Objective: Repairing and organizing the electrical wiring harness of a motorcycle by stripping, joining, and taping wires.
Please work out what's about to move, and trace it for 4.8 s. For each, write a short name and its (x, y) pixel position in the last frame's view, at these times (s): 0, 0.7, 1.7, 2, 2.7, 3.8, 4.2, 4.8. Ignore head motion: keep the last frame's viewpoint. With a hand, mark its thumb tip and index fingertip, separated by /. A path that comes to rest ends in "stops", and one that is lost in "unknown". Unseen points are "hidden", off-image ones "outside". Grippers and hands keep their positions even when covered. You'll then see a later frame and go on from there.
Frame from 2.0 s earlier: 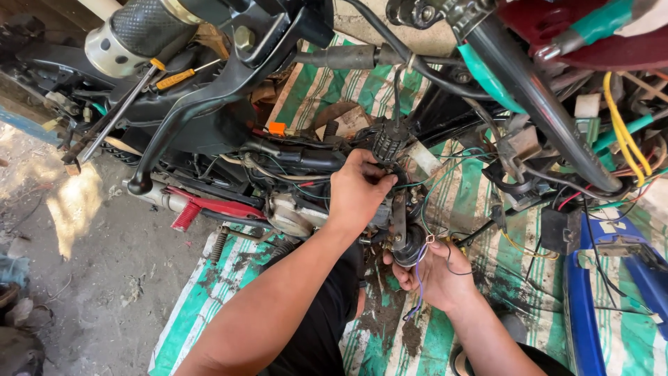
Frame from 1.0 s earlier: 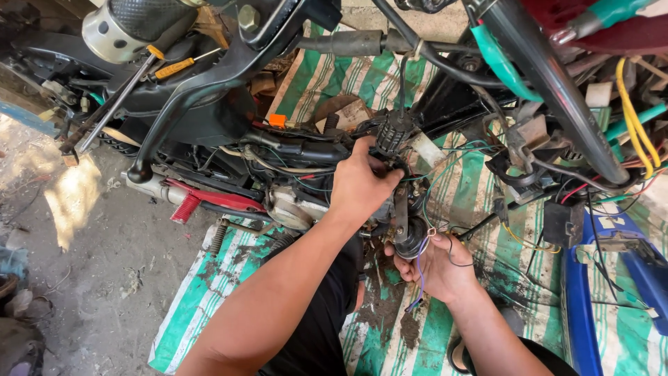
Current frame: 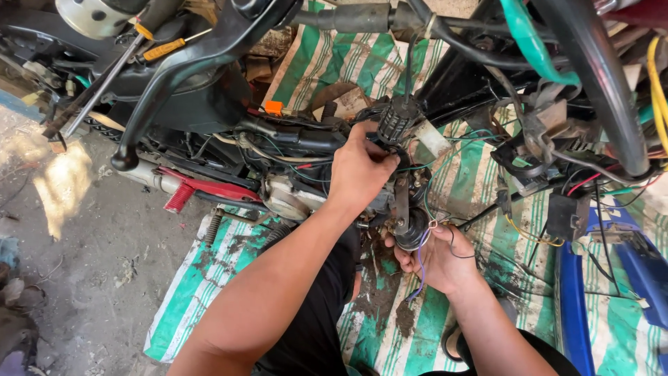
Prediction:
orange-handled wire stripper: hidden hidden hidden hidden hidden outside outside (507, 330)
round black horn with metal bracket: (410, 229) (410, 230) (407, 230) (407, 229) (407, 205) stops
thin electrical wire lead: (453, 242) (451, 244) (448, 246) (448, 247) (463, 267) (496, 287) (482, 260) (471, 260)
left hand: (391, 159)/(372, 128) (391, 157)/(370, 130) (391, 157)/(371, 133) (398, 160)/(372, 133) (464, 248)/(450, 245) (479, 283)/(493, 281) (476, 267)/(479, 260) (459, 262)/(472, 253)
right hand: (438, 225)/(395, 220) (437, 228)/(393, 213) (435, 232)/(393, 220) (433, 232)/(395, 223) (429, 224)/(401, 223) outside outside (493, 370)/(551, 336)

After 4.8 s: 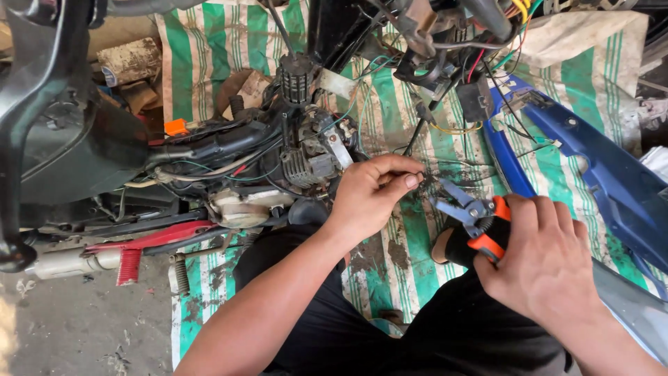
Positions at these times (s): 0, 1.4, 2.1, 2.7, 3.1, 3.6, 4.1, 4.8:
orange-handled wire stripper: (478, 216) (458, 205) (457, 204) (454, 202) (454, 204) (451, 210) (447, 204) (443, 209)
thin electrical wire lead: (422, 176) (411, 175) (408, 174) (411, 172) (412, 176) (413, 180) (416, 169) (420, 184)
left hand: (414, 183)/(420, 170) (408, 192)/(407, 151) (409, 191)/(405, 149) (416, 180)/(400, 184) (422, 185)/(397, 183) (426, 193)/(393, 193) (427, 181)/(395, 182) (423, 195)/(392, 201)
right hand: (484, 254)/(511, 200) (475, 236)/(494, 196) (473, 232)/(491, 201) (463, 237)/(462, 221) (462, 237)/(461, 223) (455, 242)/(453, 235) (448, 237)/(440, 226) (442, 242)/(441, 237)

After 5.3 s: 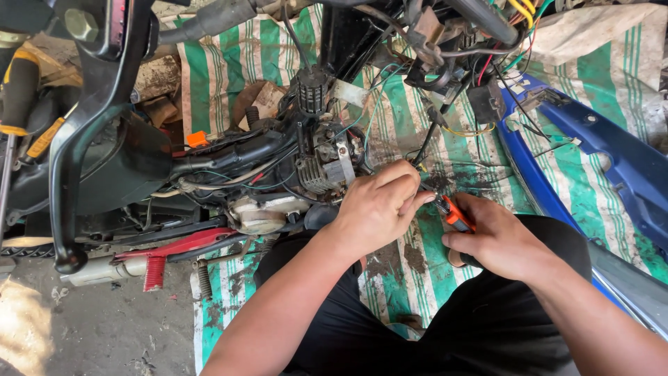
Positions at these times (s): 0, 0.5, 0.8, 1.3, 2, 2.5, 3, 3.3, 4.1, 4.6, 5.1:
orange-handled wire stripper: (449, 210) (492, 170) (507, 232) (529, 344) hidden hidden hidden hidden hidden hidden hidden
thin electrical wire lead: (425, 187) (418, 182) (406, 160) (429, 173) (426, 172) (459, 167) (474, 171) (434, 224) (432, 220) (431, 213) (430, 206)
left hand: (427, 192)/(405, 200) (428, 195)/(392, 208) (412, 185)/(390, 203) (429, 195)/(420, 201) (425, 181)/(422, 178) (378, 156)/(386, 135) (365, 142)/(357, 144) (396, 160)/(405, 143) (401, 118)/(397, 122) (400, 102)/(385, 99) (416, 130)/(410, 131)
right hand: (448, 242)/(451, 235) (483, 200)/(483, 196) (508, 269)/(523, 237) (547, 341)/(547, 328) (437, 172)/(429, 155) (475, 165)/(469, 159) (488, 173)/(483, 169) (445, 231)/(440, 230) (435, 227)/(424, 224) (439, 231)/(424, 228) (442, 215)/(434, 214)

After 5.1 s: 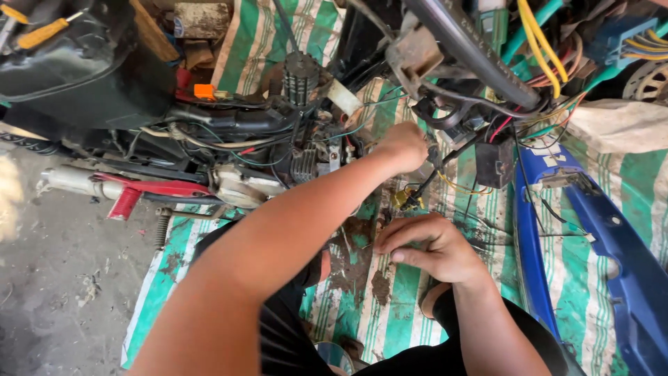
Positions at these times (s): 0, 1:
thin electrical wire lead: (382, 242) (340, 240)
left hand: (420, 157)/(413, 156) (413, 136)/(406, 139)
right hand: (391, 257)/(382, 253) (355, 261)/(344, 259)

